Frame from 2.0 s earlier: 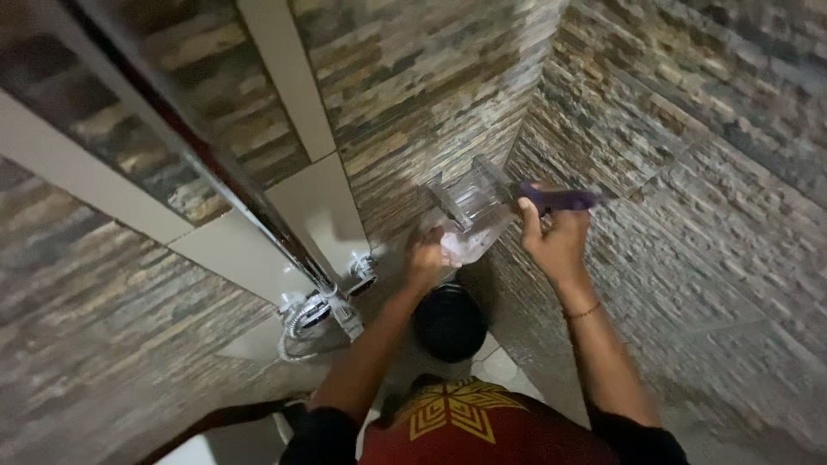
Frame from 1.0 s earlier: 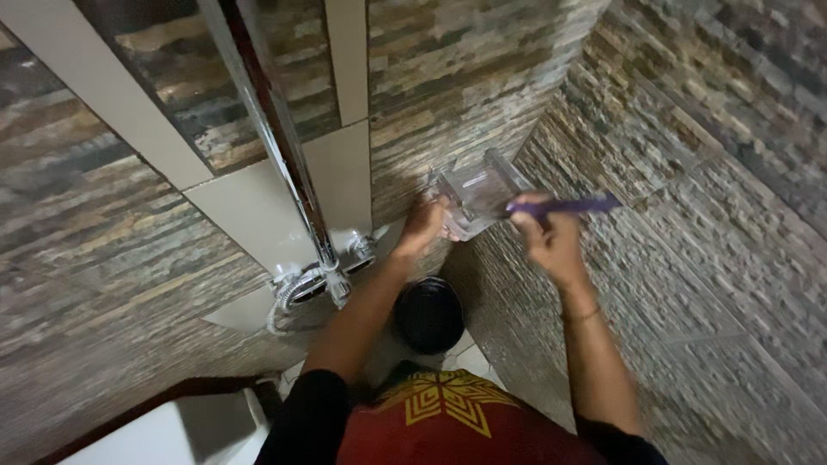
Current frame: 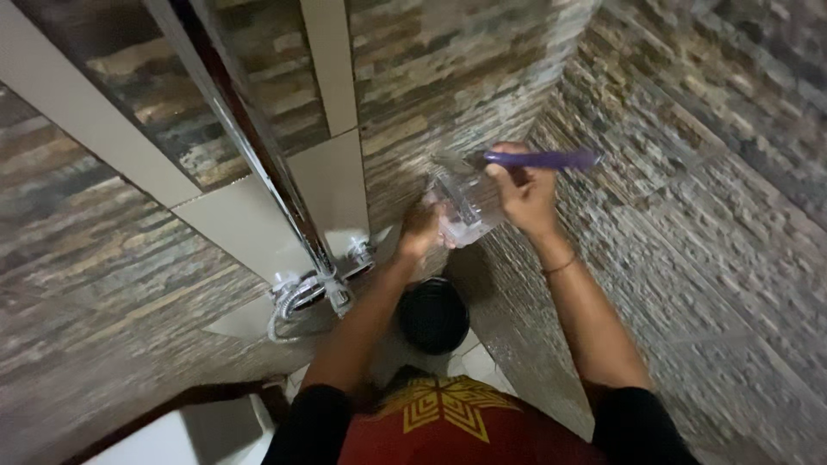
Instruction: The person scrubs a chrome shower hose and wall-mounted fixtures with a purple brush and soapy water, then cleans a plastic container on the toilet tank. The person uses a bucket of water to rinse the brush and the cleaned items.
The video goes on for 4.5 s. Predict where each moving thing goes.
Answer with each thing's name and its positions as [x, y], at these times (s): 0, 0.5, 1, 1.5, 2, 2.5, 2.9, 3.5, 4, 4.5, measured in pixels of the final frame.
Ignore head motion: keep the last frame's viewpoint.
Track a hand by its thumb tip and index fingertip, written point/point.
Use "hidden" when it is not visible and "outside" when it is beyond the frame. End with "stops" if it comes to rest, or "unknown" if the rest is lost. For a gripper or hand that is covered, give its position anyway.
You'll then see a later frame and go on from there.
purple brush: [523, 159] [481, 175] [491, 183] [507, 133] [549, 138] [514, 102] [538, 114] [532, 122] [515, 134] [511, 150]
clear plastic container: [468, 212] [463, 216] [463, 219] [467, 211] [475, 206] [481, 211] [485, 212] [481, 214] [480, 216] [471, 222]
right hand: [489, 166]/[491, 155] [474, 172]/[466, 164] [485, 177]/[478, 166] [483, 151]/[496, 146] [540, 176]/[537, 165] [521, 149]/[532, 147] [521, 146]/[536, 144] [544, 169]/[552, 170] [511, 163]/[520, 155] [491, 178]/[496, 185]

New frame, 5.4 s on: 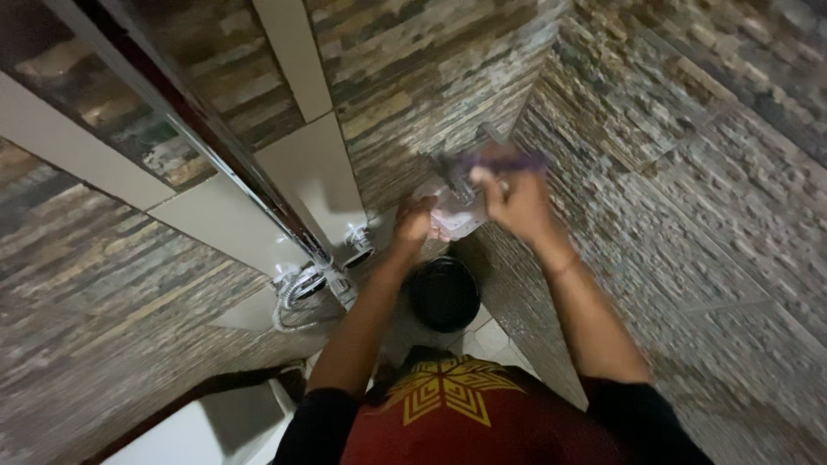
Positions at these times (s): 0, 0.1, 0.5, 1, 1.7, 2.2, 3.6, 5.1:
purple brush: [498, 164] [511, 202] [541, 203] [576, 194] [500, 83] [491, 106] [555, 221] [481, 275]
clear plastic container: [459, 208] [458, 209] [464, 210] [472, 205] [482, 200] [474, 198] [465, 225] [459, 219]
left hand: [433, 198]/[423, 191] [434, 199]/[425, 194] [433, 204]/[438, 206] [437, 202]/[440, 206] [443, 201]/[448, 201] [435, 202]/[436, 201] [435, 215]/[438, 209] [431, 222]/[428, 208]
right hand: [479, 176]/[478, 169] [495, 198]/[486, 193] [524, 196]/[520, 191] [541, 183]/[543, 181] [505, 132]/[517, 116] [505, 136]/[521, 123] [527, 227]/[529, 214] [482, 266]/[474, 246]

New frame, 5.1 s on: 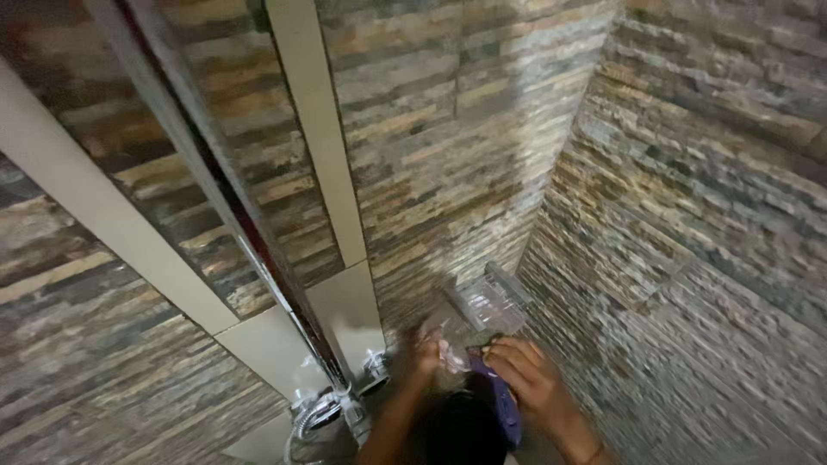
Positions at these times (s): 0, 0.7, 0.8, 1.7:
purple brush: [495, 387] [537, 321] [511, 299] [506, 265]
clear plastic container: [470, 329] [473, 347] [473, 345] [477, 332]
left hand: [444, 332]/[441, 318] [446, 343]/[445, 318] [452, 337]/[452, 326] [448, 335]/[453, 332]
right hand: [496, 378]/[487, 358] [505, 333]/[509, 317] [484, 316]/[483, 300] [494, 279]/[505, 277]

